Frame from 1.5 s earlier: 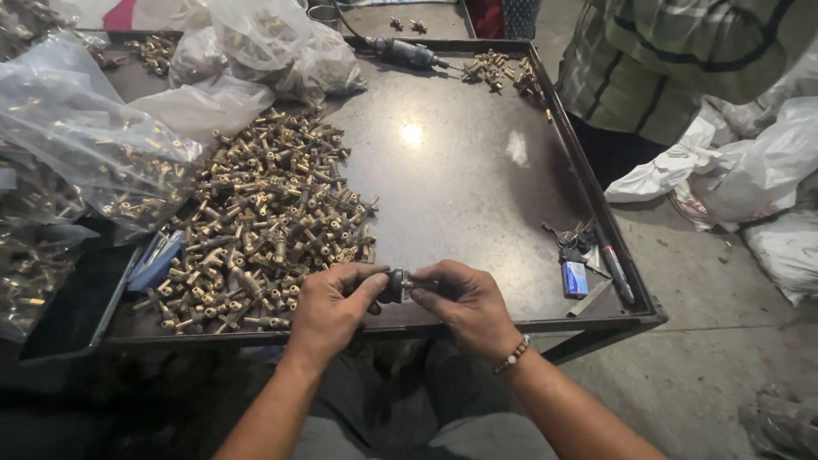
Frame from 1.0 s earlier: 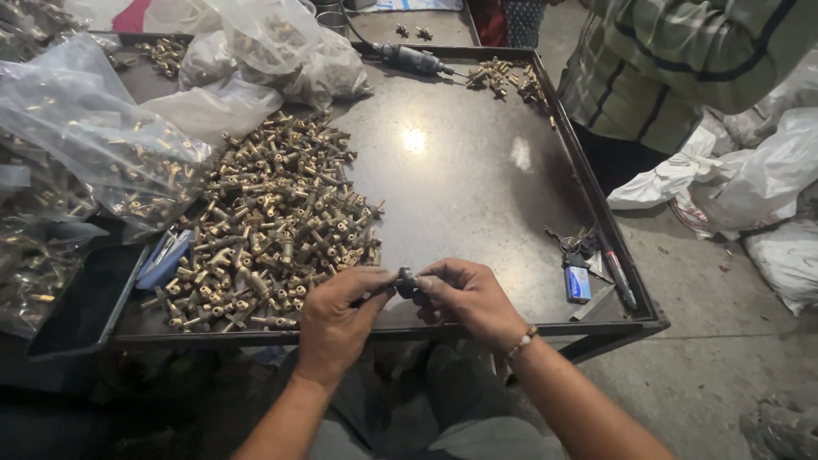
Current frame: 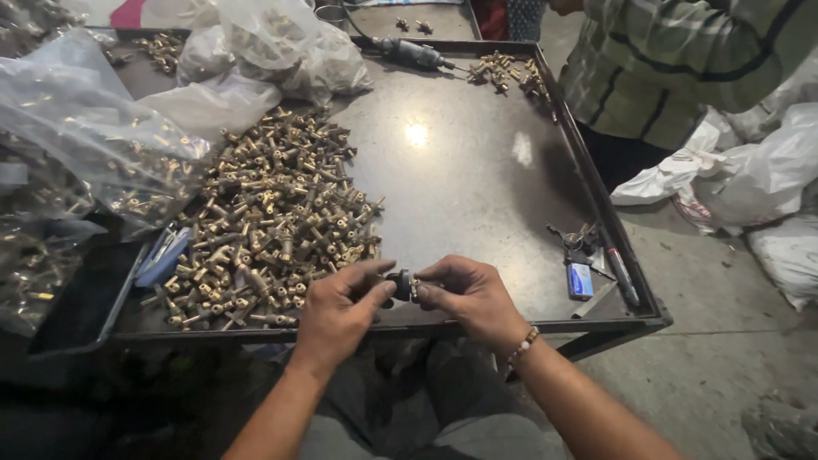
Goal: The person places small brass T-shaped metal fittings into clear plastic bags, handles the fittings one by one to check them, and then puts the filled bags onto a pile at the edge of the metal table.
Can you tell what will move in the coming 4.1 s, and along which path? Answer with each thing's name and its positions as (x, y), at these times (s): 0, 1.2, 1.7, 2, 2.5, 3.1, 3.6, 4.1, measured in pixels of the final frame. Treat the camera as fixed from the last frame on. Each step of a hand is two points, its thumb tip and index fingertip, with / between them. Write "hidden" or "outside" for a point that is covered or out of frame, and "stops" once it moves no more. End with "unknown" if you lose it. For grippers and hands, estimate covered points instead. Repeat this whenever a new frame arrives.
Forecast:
round black knob: (400, 285) (404, 281) (399, 285) (401, 276) (404, 272) (396, 265) (393, 262) (398, 269)
brass T-shaped fitting: (418, 287) (422, 284) (415, 287) (417, 278) (418, 274) (429, 261) hidden hidden
brass T-shaped fitting: hidden hidden hidden (468, 211) (468, 211) (468, 211) (478, 202) (422, 266)
right hand: (422, 290)/(418, 280) (424, 285)/(418, 276) (421, 292)/(417, 282) (420, 282)/(419, 268) (424, 280)/(422, 270) (439, 257)/(431, 256) (474, 207)/(484, 193) (433, 270)/(426, 261)

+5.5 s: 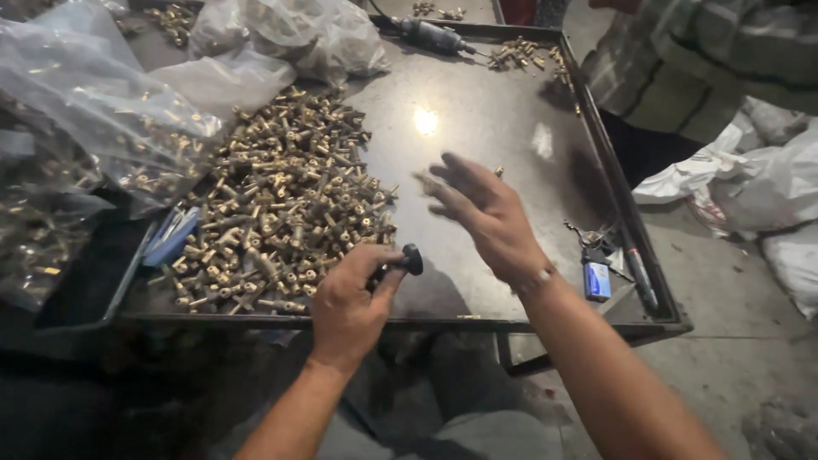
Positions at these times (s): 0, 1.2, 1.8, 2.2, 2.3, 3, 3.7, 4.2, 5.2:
round black knob: (410, 259) (414, 264) (418, 274) (423, 278) (424, 278) (418, 276) (418, 274) (415, 268) (420, 292)
brass T-shaped fitting: (498, 172) (446, 259) (438, 275) (440, 282) (442, 282) (436, 278) (445, 273) (374, 189) hidden
left hand: (402, 270)/(395, 255) (401, 273)/(399, 256) (406, 283)/(409, 263) (411, 288)/(411, 270) (415, 285)/(415, 269) (403, 286)/(405, 268) (407, 283)/(406, 269) (404, 280)/(398, 269) (408, 300)/(412, 287)
right hand: (446, 192)/(443, 158) (457, 260)/(444, 260) (444, 276)/(435, 277) (447, 277)/(435, 273) (445, 281)/(434, 276) (442, 273)/(437, 271) (447, 277)/(439, 268) (395, 194)/(390, 180) (435, 259)/(442, 235)

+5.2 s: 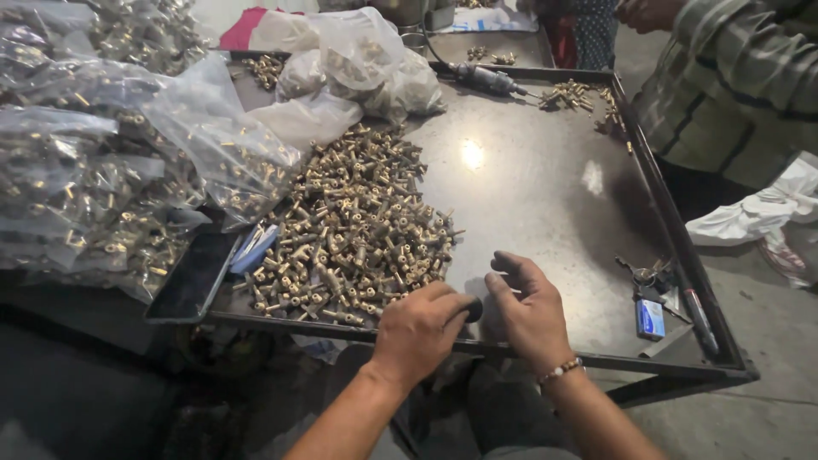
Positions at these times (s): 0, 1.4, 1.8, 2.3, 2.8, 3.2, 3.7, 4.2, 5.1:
round black knob: (473, 309) hidden (461, 334) stops
clear plastic bag: hidden (312, 75) (322, 87) (368, 135) (475, 211) (506, 203) (493, 226) (514, 253) (716, 276)
bunch of empty clear plastic bags: (307, 120) (307, 67) (316, 81) (357, 120) (471, 204) (489, 186) (444, 243) (357, 75) (599, 288)
left hand: (465, 313)/(469, 302) (256, 7)/outside (258, 7)/outside (242, 14)/(226, 6) (433, 226)/(463, 155) (389, 156)/(410, 142) (477, 246)/(482, 195) (352, 86)/(366, 95) (548, 226)/(540, 221)
right hand: (491, 277)/(497, 256) (458, 314)/(475, 278) (435, 252)/(461, 210) (456, 205)/(459, 211) (504, 211)/(502, 214) (557, 212)/(540, 207) (509, 208)/(502, 214) (562, 256)/(564, 256) (686, 275)/(695, 280)

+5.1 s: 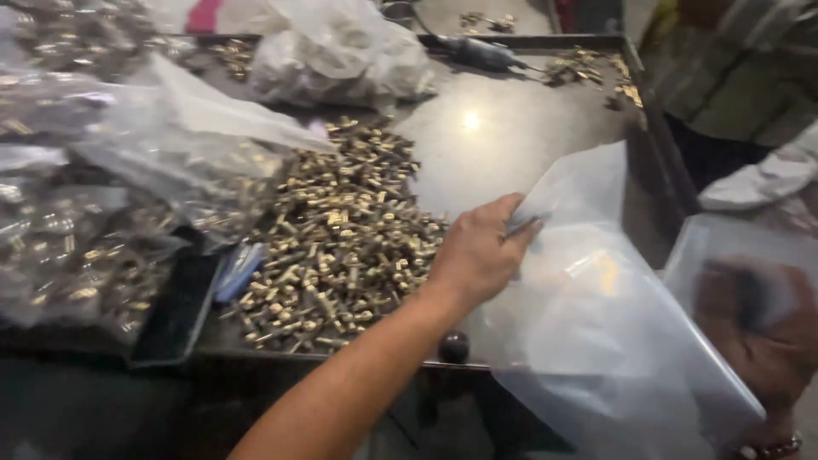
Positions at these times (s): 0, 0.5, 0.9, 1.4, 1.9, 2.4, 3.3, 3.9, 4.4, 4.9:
clear plastic bag: (748, 281) (520, 340) (512, 340) (522, 347) (328, 265) (308, 253) (350, 276) (565, 397) (634, 301) (662, 303)
bunch of empty clear plastic bags: (601, 313) (172, 144) (199, 220) (199, 236) (216, 213) (198, 218) (167, 231) stops
left hand: (541, 225)/(532, 215) (90, 142)/(92, 150) (154, 239)/(157, 227) (143, 243)/(146, 239) (179, 238)/(185, 241) (156, 223)/(153, 224) (301, 192)/(267, 150) (456, 285)/(456, 282) (512, 299)/(509, 290) (475, 353)/(462, 327)
right hand: (710, 279)/(720, 283) (510, 312)/(517, 297) (502, 313)/(507, 300) (507, 312)/(515, 305) (215, 184)/(162, 88) (217, 156)/(221, 151) (396, 181)/(387, 173) (518, 270)/(506, 217) (520, 291)/(528, 296) (604, 291)/(592, 299)

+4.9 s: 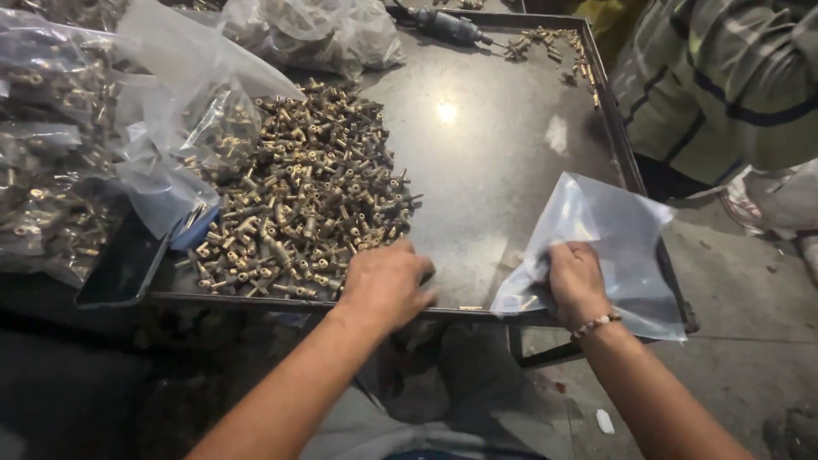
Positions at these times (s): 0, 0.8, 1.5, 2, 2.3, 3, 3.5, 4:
clear plastic bag: (601, 256) (582, 254) (616, 249) (602, 243) (620, 251) (618, 249) (622, 239) (627, 236)
handful of brass fittings: hidden hidden hidden (418, 219) (461, 259) (473, 262) (488, 257) (519, 252)
left hand: (436, 291)/(426, 271) (516, 250)/(507, 228) (523, 213)/(523, 193) (407, 260)/(428, 227) (434, 301)/(437, 231) (445, 279)/(465, 217) (463, 274)/(476, 225) (523, 283)/(523, 265)
right hand: (553, 247)/(543, 255) (511, 255)/(520, 253) (596, 272)/(576, 252) (544, 266)/(561, 232) (562, 258)/(578, 229) (564, 256)/(576, 226) (565, 252)/(578, 223) (560, 255)/(567, 225)

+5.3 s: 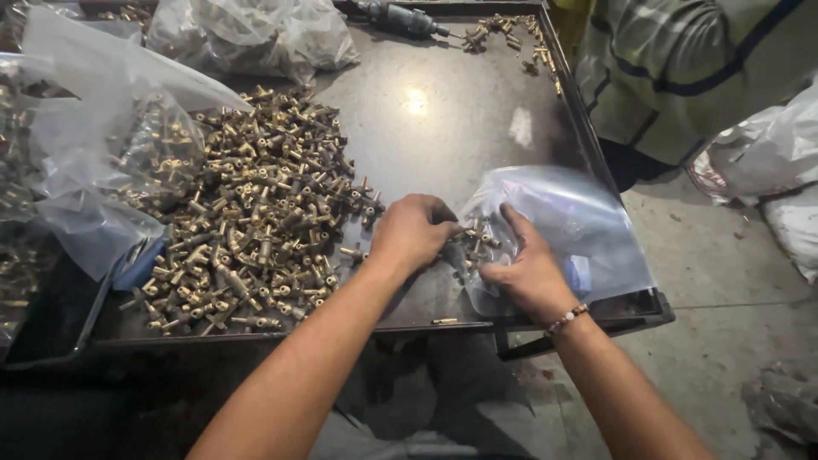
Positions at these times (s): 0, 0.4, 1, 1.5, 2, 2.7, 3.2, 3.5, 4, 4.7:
clear plastic bag: (556, 236) (535, 228) (557, 204) (563, 199) (561, 200) (532, 213) (513, 204) stops
handful of brass fittings: (476, 245) (505, 214) hidden hidden hidden (515, 261) (512, 255) (521, 251) stops
handful of brass fittings: hidden hidden (382, 266) (431, 276) (447, 271) (402, 271) (430, 272) (447, 278) (422, 252) (428, 284)
left hand: (456, 227)/(446, 219) (465, 180)/(461, 156) (361, 294)/(372, 263) (383, 302)/(395, 259) (466, 306)/(448, 228) (417, 236)/(416, 223) (442, 313)/(443, 244) (461, 292)/(467, 252) (439, 221)/(442, 217) (438, 306)/(440, 278)
right hand: (487, 267)/(505, 205) (545, 227)/(554, 161) (534, 263)/(559, 198) (532, 245)/(560, 204) (536, 247)/(567, 199) (530, 217)/(528, 154) (506, 217)/(499, 186) (534, 197)/(516, 176) (525, 202)/(513, 140) (527, 207)/(517, 146)

